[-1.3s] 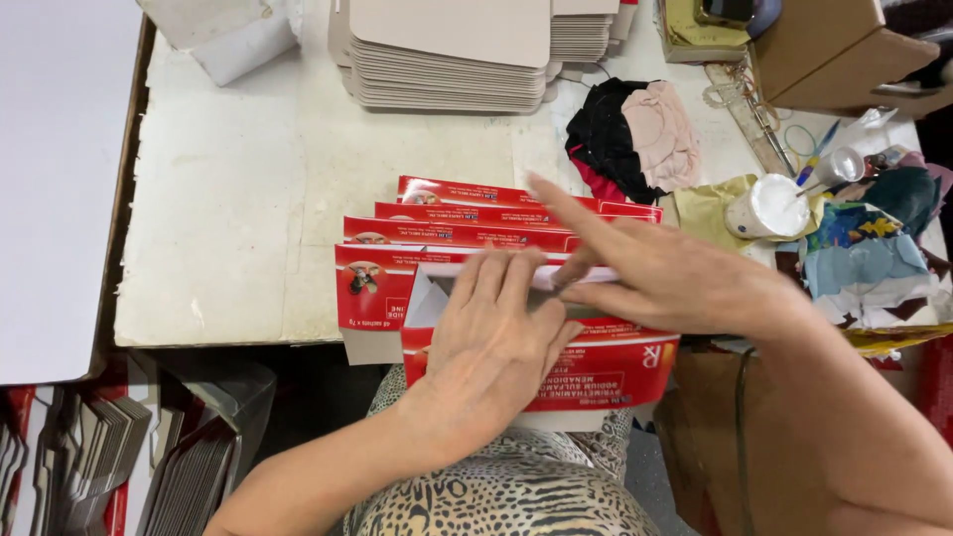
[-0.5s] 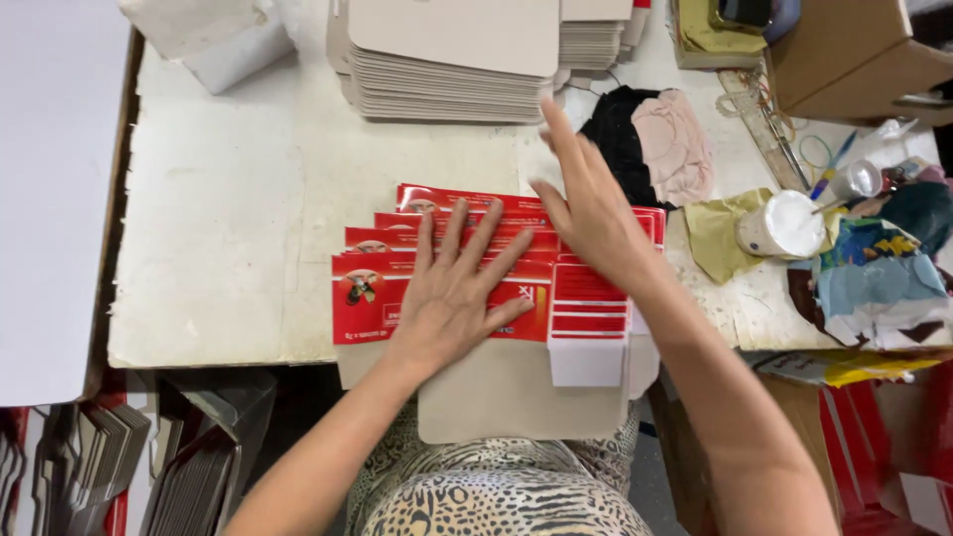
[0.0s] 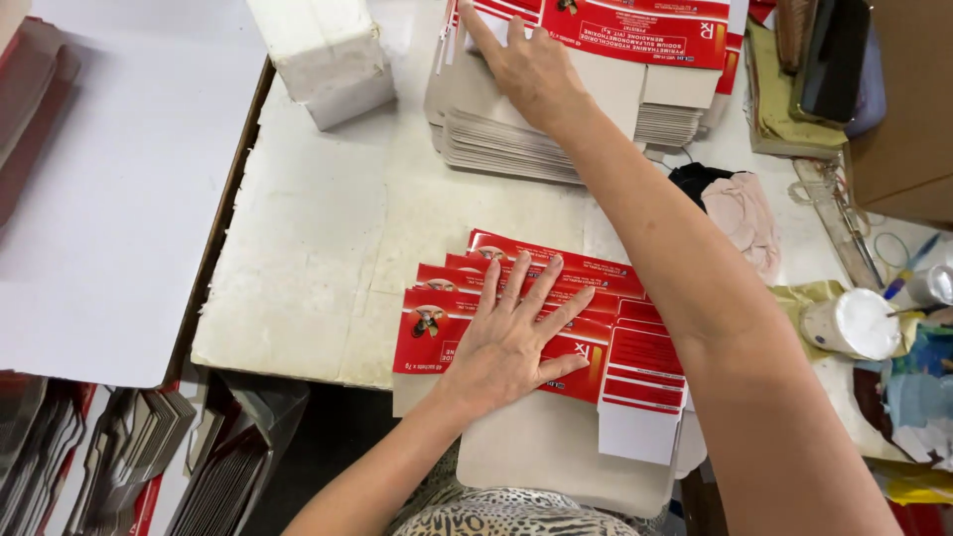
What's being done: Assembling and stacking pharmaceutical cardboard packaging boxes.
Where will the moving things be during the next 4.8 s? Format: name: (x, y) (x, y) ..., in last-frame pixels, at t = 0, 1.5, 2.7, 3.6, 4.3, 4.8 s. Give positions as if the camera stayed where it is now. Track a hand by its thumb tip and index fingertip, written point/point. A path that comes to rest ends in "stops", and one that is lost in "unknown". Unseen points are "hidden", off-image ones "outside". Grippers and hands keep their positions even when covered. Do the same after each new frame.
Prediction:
red and white medicine carton: (593, 45) (708, 446) (583, 409) (567, 377) (593, 381) (594, 384)
left hand: (587, 364)/(589, 286) (516, 314)/(525, 280) (442, 317)/(488, 298) (483, 334)/(451, 270) (517, 368)/(478, 286) (519, 372)/(477, 286)
right hand: (515, 60)/outside outside (734, 348)/(762, 269) (613, 354)/(706, 290) (907, 382)/(882, 328) (829, 359)/(844, 336)

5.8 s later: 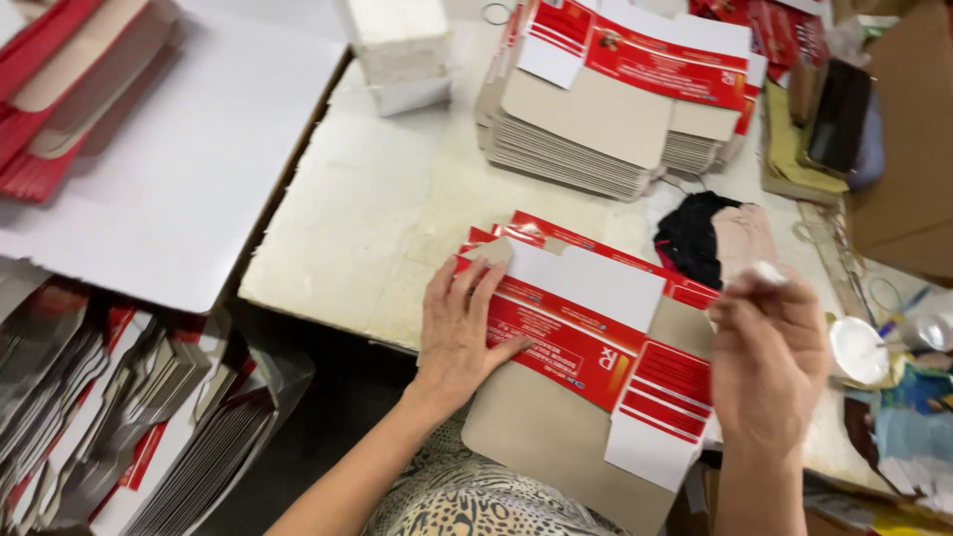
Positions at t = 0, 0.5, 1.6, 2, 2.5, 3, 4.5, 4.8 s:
red and white medicine carton: (588, 357) (573, 351) (600, 357) (589, 363) (605, 400) (558, 362) hidden hidden
red and white medicine carton: (625, 71) (625, 71) (625, 71) (625, 71) (625, 71) (625, 71) (573, 299) (629, 340)
left hand: (527, 342)/(494, 263) (523, 344)/(489, 287) (601, 290)/(642, 238) (620, 359)/(609, 335) (648, 408)/(621, 395) (542, 323)/(543, 312) (532, 336)/(534, 323) (509, 307)/(516, 301)
right hand: (741, 311)/(766, 292) (567, 261)/(566, 236) (719, 376)/(836, 371) (636, 402)/(688, 297) (630, 323)/(603, 235) (695, 336)/(729, 269) (642, 295)/(686, 215) (791, 330)/(921, 267)

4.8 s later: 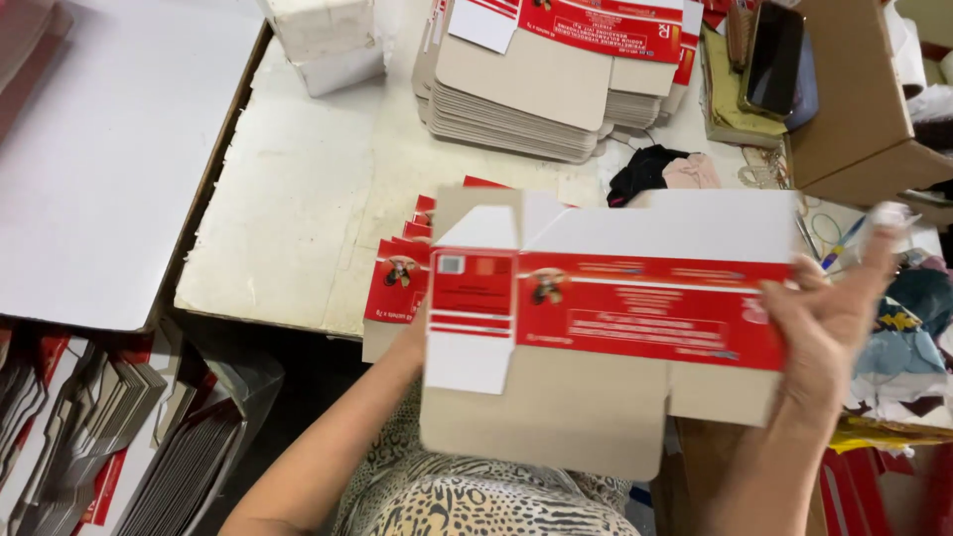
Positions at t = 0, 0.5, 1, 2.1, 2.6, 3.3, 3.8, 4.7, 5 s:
red and white medicine carton: (596, 313) (613, 341) (528, 322) (547, 322) (547, 327) (529, 337) (542, 344) (582, 364) (543, 351)
left hand: (475, 290)/(482, 283) (464, 245)/(480, 213) (427, 271)/(424, 224) (494, 340)/(446, 246) (498, 332)/(450, 266) (497, 347)/(492, 296) (547, 294)/(580, 231) (611, 378)/(582, 361) (530, 337)/(518, 329)
right hand: (747, 287)/(862, 214) (732, 331)/(818, 269) (607, 311)/(710, 260) (706, 298)/(689, 276) (706, 285)/(708, 268) (642, 305)/(677, 274) (675, 331)/(780, 302) (597, 327)/(570, 216) (688, 288)/(693, 212)

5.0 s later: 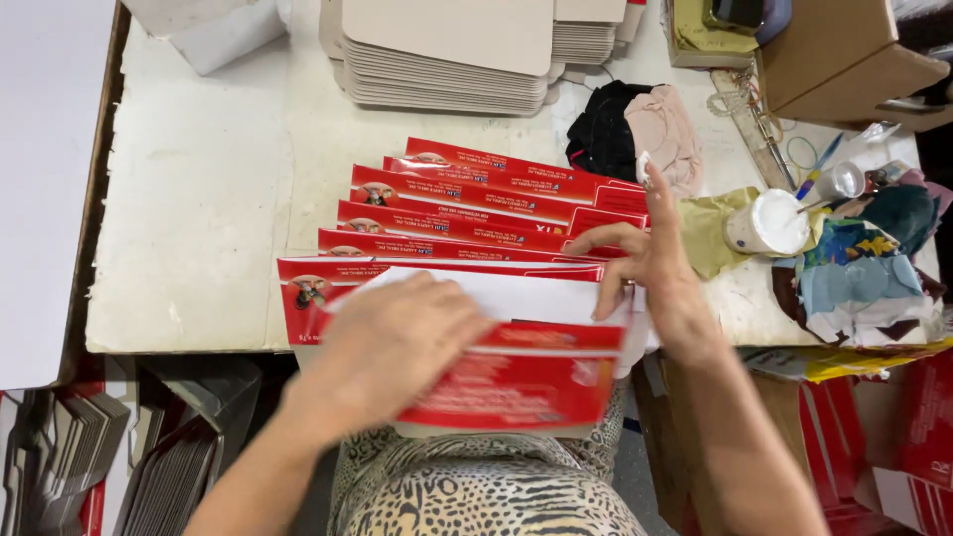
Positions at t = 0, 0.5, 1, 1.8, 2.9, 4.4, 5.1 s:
red and white medicine carton: (484, 354) (479, 314) hidden hidden hidden hidden hidden
bunch of folded red cartons: (484, 223) (495, 258) (482, 336) (545, 221) (458, 218) (465, 202) (423, 235)
left hand: (479, 331)/(467, 321) (476, 320)/(456, 191) (457, 353)/(433, 266) (494, 263)/(435, 233) (292, 297)/(290, 119) (335, 340)/(171, 170) (224, 353)/(246, 263)
right hand: (647, 257)/(650, 166) (504, 169)/(542, 82) (530, 363)/(510, 204) (534, 181)/(578, 60) (607, 292)/(674, 73) (591, 279)/(688, 110) (590, 300)/(683, 132)

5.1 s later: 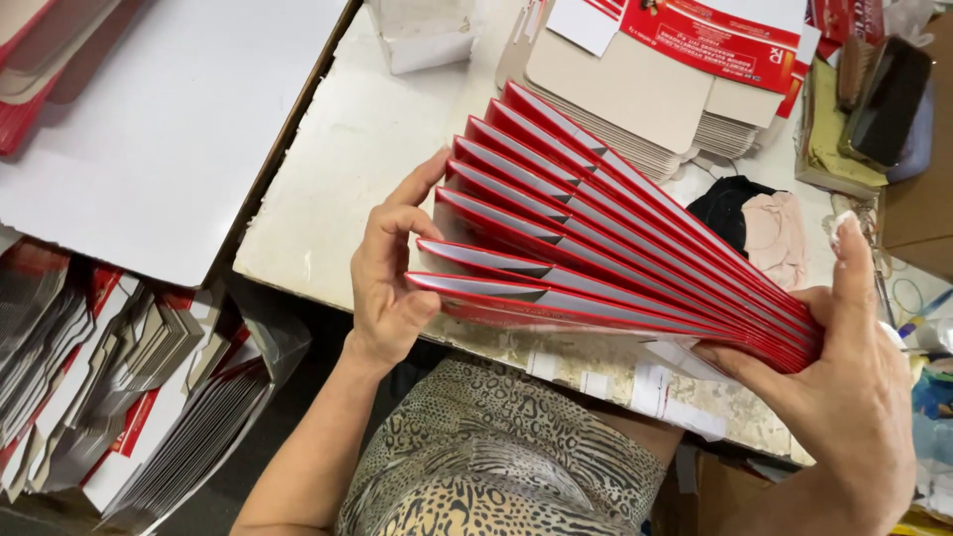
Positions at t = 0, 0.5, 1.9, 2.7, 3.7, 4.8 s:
bunch of folded red cartons: (603, 246) (610, 249) (598, 318) (599, 310) (623, 306) (627, 283)
black, pink and red cloth bundle: (748, 226) (748, 226) (748, 217) (822, 261) (655, 181) (493, 130)
left hand: (431, 295)/(438, 227) (381, 208)/(441, 132) (470, 315)/(440, 232) (484, 303)/(451, 235) (523, 337)/(506, 253) (524, 120)/(539, 104)
right hand: (706, 350)/(860, 220) (704, 344)/(860, 218) (744, 245)/(774, 198) (831, 270)/(873, 161) (752, 379)/(803, 257) (717, 361)/(809, 214)

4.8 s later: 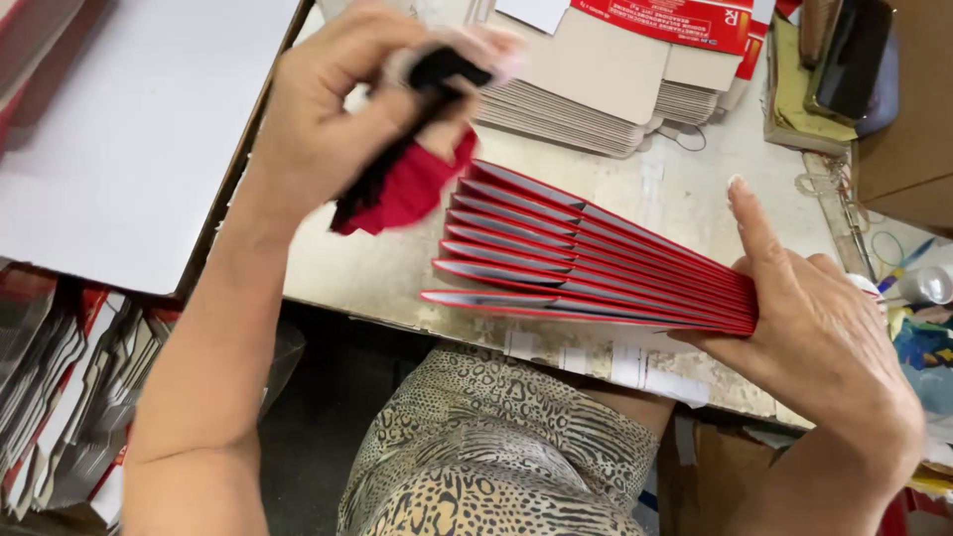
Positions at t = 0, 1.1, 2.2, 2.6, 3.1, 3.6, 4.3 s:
bunch of folded red cartons: (588, 268) (580, 263) (580, 252) (582, 246) (584, 236) (585, 237) (569, 261)
black, pink and red cloth bundle: (424, 127) (496, 224) (480, 235) (489, 243) (477, 217) (339, 201) (296, 192)
left hand: (452, 114)/(467, 98) (529, 212)/(535, 198) (490, 262)/(492, 243) (486, 276)/(502, 252) (489, 259)/(503, 228) (363, 200)/(386, 178) (423, 284)/(426, 124)
right hand: (681, 337)/(753, 185) (666, 332)/(728, 182) (660, 332)/(729, 182) (664, 325)/(728, 174) (660, 320)/(731, 167) (669, 324)/(742, 173) (667, 334)/(730, 191)

